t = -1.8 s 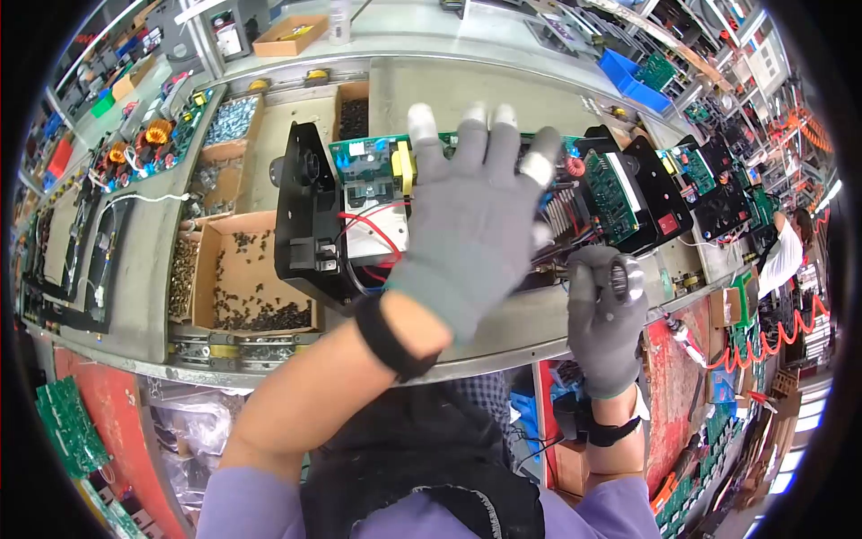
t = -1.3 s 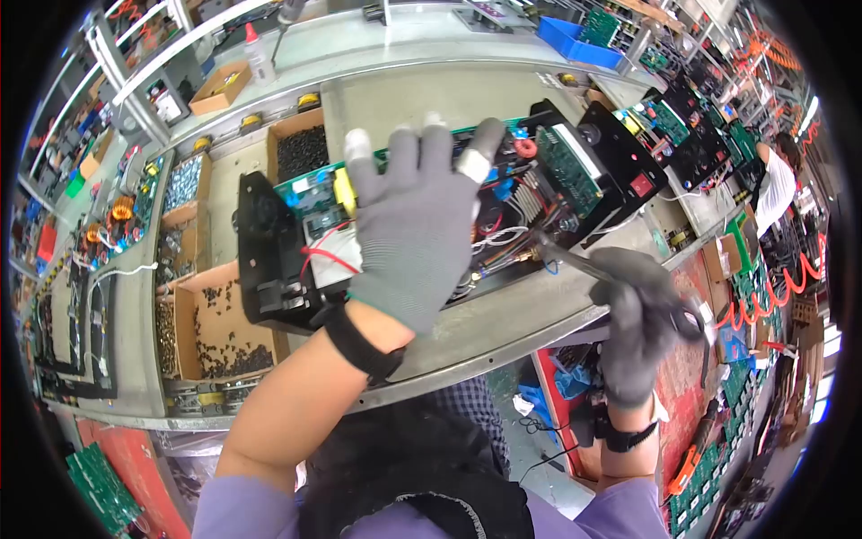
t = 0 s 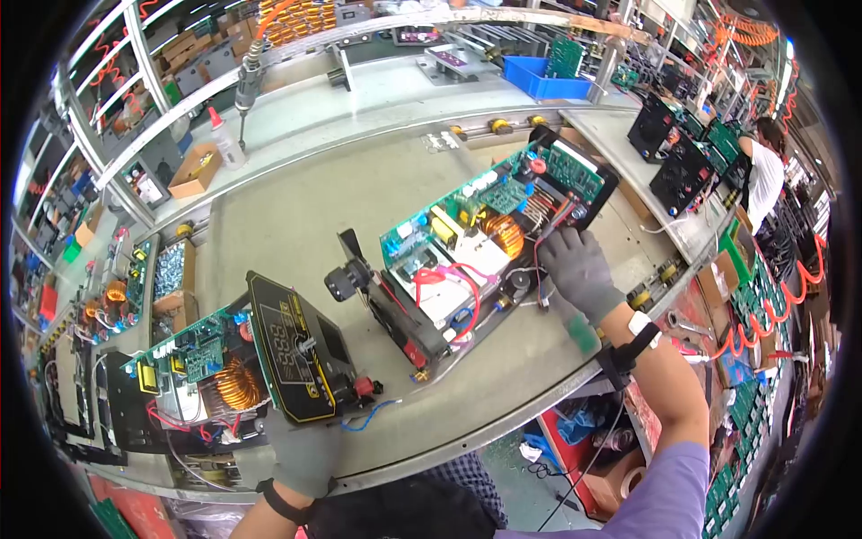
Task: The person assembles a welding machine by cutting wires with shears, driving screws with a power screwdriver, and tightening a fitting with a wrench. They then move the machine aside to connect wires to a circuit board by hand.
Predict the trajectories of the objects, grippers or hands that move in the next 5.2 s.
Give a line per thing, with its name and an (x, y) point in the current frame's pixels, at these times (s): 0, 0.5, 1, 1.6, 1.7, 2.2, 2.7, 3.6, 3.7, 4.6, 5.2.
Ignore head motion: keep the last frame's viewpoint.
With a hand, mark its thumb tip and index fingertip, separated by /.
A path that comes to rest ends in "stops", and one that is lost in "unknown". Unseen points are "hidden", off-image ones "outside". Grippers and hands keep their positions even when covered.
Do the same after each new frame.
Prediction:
open welding machine with green circuit board: (249, 371) (224, 378) (194, 385) (205, 387) (211, 381) (193, 372) (332, 335) (687, 175) stops
second open welding machine with green circuit board: (474, 256) (454, 261) (454, 265) (401, 205) (422, 201) (446, 198) (406, 182) (606, 120) stops
grey conveyor pallet: (377, 283) (377, 283) (377, 283) (377, 283) (377, 283) (377, 283) (377, 283) (530, 235) (542, 225) (602, 163) (602, 163)
second grey conveyor pallet: (94, 371) (94, 371) (94, 371) (94, 371) (94, 371) (94, 371) (94, 371) (94, 371) (94, 371) (97, 385) (120, 398)
left hand: (332, 406)/(328, 388) (305, 398)/(304, 379) (210, 450)/(160, 433) (184, 440)/(163, 416) (191, 442)/(186, 430) (187, 432)/(183, 419) (261, 392)/(253, 378) (437, 388)/(424, 313) (378, 395)/(368, 325) (168, 448)/(148, 436) (182, 442)/(156, 430)
right hand: (551, 264)/(547, 255) (529, 274)/(519, 261) (460, 388)/(467, 332) (305, 237)/(346, 207) (318, 243)/(353, 201) (545, 217)/(555, 205) (509, 194)/(518, 189) (459, 374)/(471, 329) (486, 364)/(494, 318) (461, 377)/(453, 341) (407, 434)/(403, 416)

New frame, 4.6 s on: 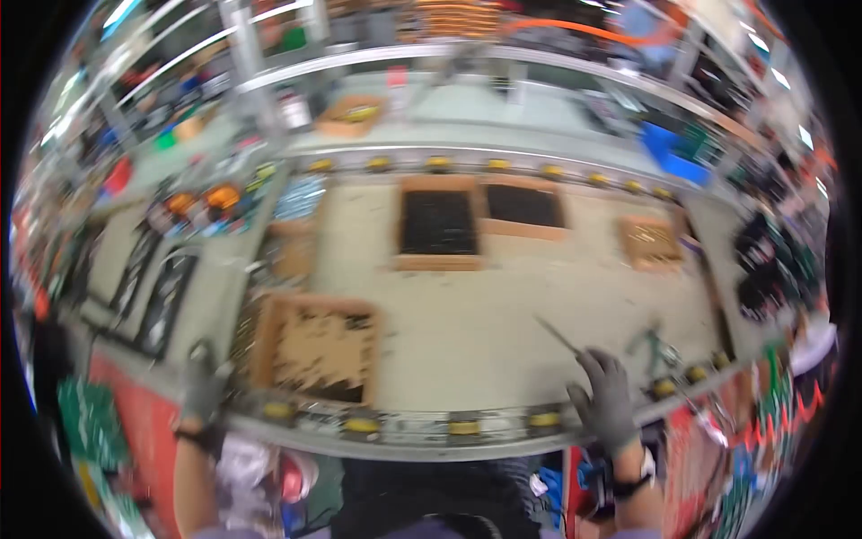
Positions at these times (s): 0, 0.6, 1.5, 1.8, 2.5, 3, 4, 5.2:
second grey conveyor pallet: (168, 276) (184, 298) (450, 312) stops
black L-shaped chassis with fan: (164, 303) (164, 303) (438, 347) (509, 363) (579, 346) (586, 394) (612, 385) (611, 323)
second black L-shaped chassis with fan: (121, 283) (121, 283) (278, 311) (318, 313) (323, 277) (302, 269) stops
left hand: (227, 367)/(205, 347) (253, 368)/(224, 345) (205, 350)/(172, 317) (259, 358)/(256, 308) (356, 281)/(335, 224) (521, 404)/(539, 365) (534, 362)/(527, 376) (612, 235)/(623, 239)
right hand: (573, 387)/(581, 356) (519, 423)/(522, 407) (442, 426)/(436, 398) (573, 386)/(568, 385) (640, 301)/(625, 288) (632, 334)/(636, 303) (660, 376)/(666, 345) (642, 300)/(649, 274)

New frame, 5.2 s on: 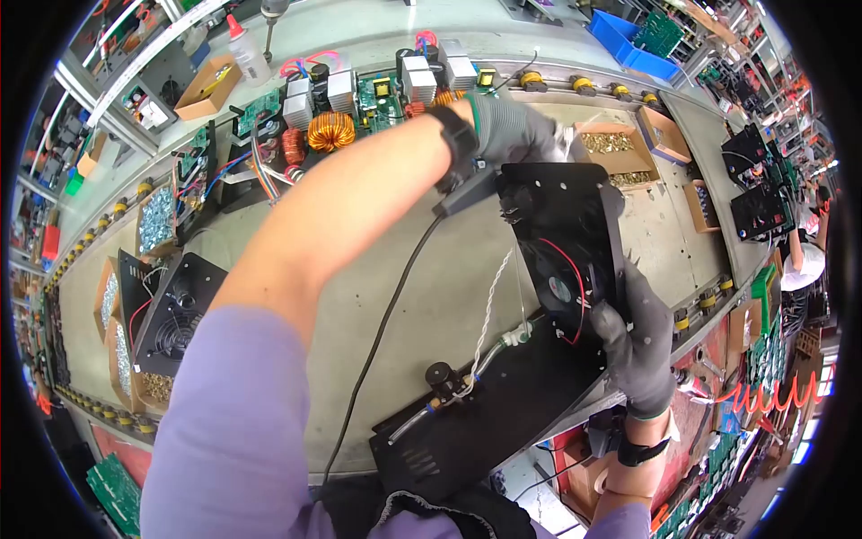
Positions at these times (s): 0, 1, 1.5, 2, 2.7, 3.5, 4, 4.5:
black L-shaped chassis with fan: (539, 364) (547, 322) (543, 327) (552, 346) (554, 303) (491, 338) stops
second black L-shaped chassis with fan: (168, 310) (168, 310) (168, 310) (168, 310) (168, 310) (293, 396) (317, 432) (339, 427)
left hand: (555, 170)/(574, 172) (563, 234)/(550, 259) (417, 207)/(425, 218) (506, 128)/(522, 164) (309, 378)/(299, 324) (263, 453)/(242, 414) (227, 346)/(211, 331) (246, 331)/(247, 321)
right hand: (600, 304)/(614, 253) (578, 205)/(584, 179) (575, 209)/(578, 181) (589, 246)/(588, 211) (584, 195)/(600, 149) (411, 452)/(375, 422) (341, 460)/(307, 434) (367, 392)/(328, 333)

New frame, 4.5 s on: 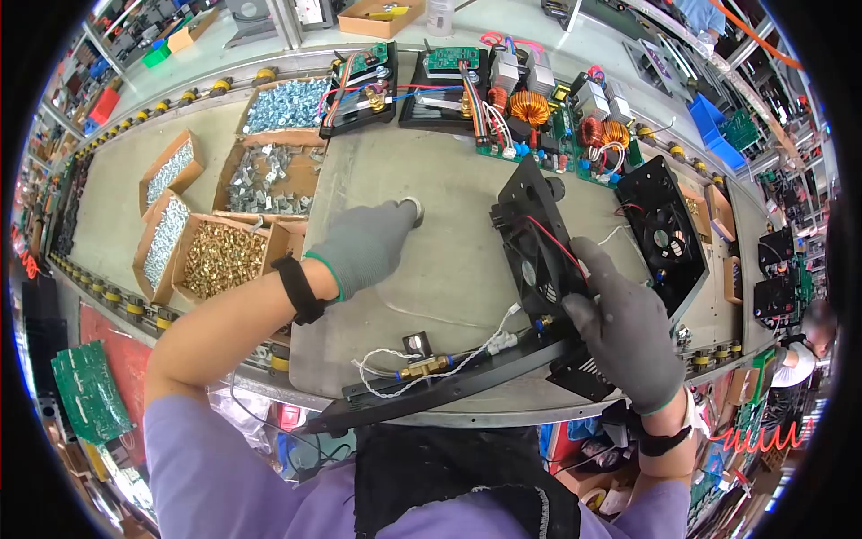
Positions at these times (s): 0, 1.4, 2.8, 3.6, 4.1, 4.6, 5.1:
second black L-shaped chassis with fan: (505, 350) (507, 355) (473, 285) (507, 271) (507, 271) (507, 271) (493, 269)
green circuit board with copper coil, heatsinks and red wires: (603, 132) (603, 132) (603, 132) (603, 132) (606, 131) (629, 104) (788, 125)
left hand: (392, 242)/(398, 233) (535, 197)/(545, 206) (498, 104)/(510, 85) (174, 187)/(195, 174) (224, 191)/(228, 182) (251, 312)/(250, 253) (570, 343)/(592, 311)
right hand: (578, 307)/(585, 246) (525, 380)/(510, 355) (517, 321)/(519, 263) (748, 154)/(749, 126) (611, 110)/(626, 103) (637, 90)/(647, 84) unknown

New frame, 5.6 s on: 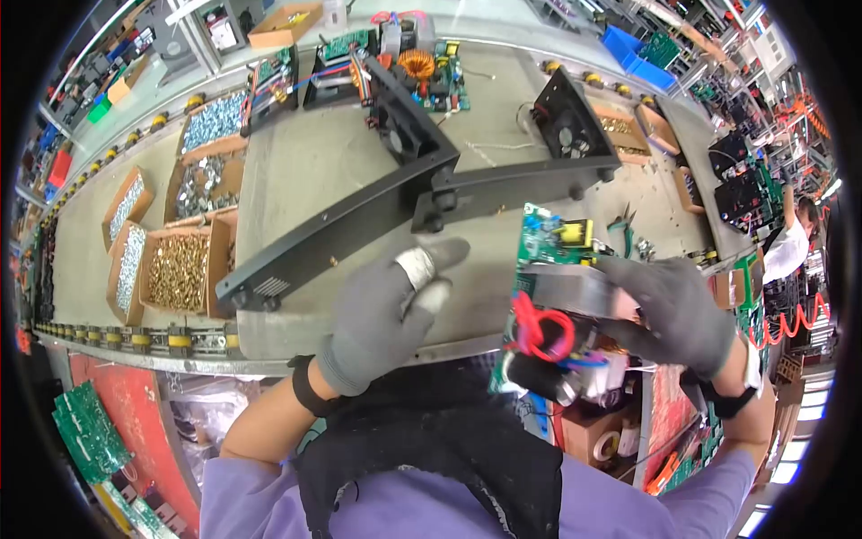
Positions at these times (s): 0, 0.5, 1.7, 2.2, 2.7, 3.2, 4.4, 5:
green circuit board with copper coil, heatsinks and red wires: (572, 307) (544, 296) (544, 289) (552, 299) stops
left hand: (432, 288)/(456, 244) (456, 304)/(469, 276) (453, 296)/(450, 279) (554, 329)/(567, 263) (651, 320)/(629, 329) (638, 312)/(622, 290) (536, 43)/(556, 41) (618, 384)/(611, 329)
right hand: (614, 322)/(606, 265) (548, 295)/(533, 259) (484, 304)/(485, 295) (721, 113)/(697, 98) (608, 82)/(615, 76) (672, 53)/(650, 46) (434, 328)/(418, 306) (753, 169)/(745, 158)

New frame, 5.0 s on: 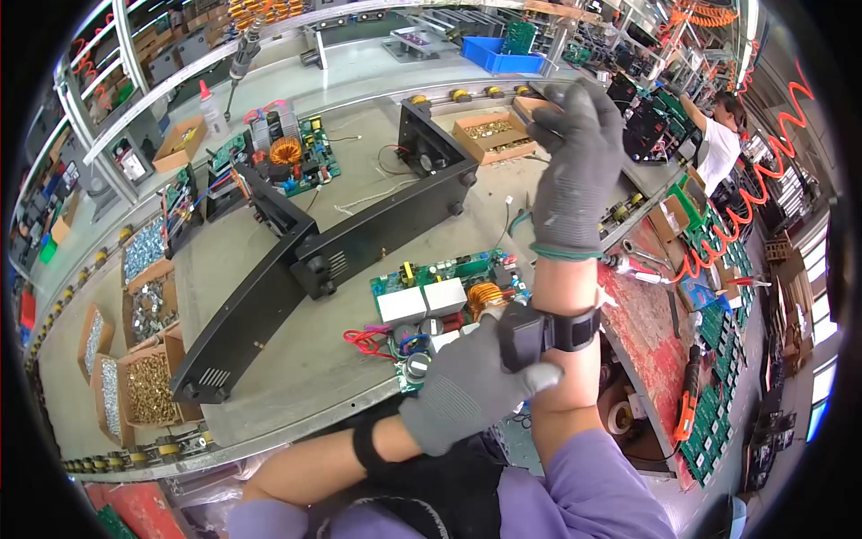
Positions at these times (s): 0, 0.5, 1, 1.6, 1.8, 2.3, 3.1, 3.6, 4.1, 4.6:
green circuit board with copper coil, heatsinks and red wires: (451, 317) (451, 317) (451, 317) (451, 317) (451, 317) (428, 313) (430, 312) (437, 311) stops
left hand: (539, 365)/(511, 317) (531, 323)/(515, 300) (522, 298)/(523, 308) (521, 391)/(513, 355) (346, 330)/(346, 308) (363, 363)/(360, 346) (366, 364)/(378, 364) (381, 354)/(381, 331) (388, 361)/(385, 324) (365, 346)/(326, 315)
right hand: (575, 89)/(570, 86) (546, 99)/(528, 93) (519, 68)/(528, 55) (572, 82)/(557, 60) (426, 297)/(418, 279) (403, 240)/(393, 249) (391, 300)/(386, 281) (407, 332)/(404, 327) (406, 318)/(408, 316) (405, 322)/(408, 319)

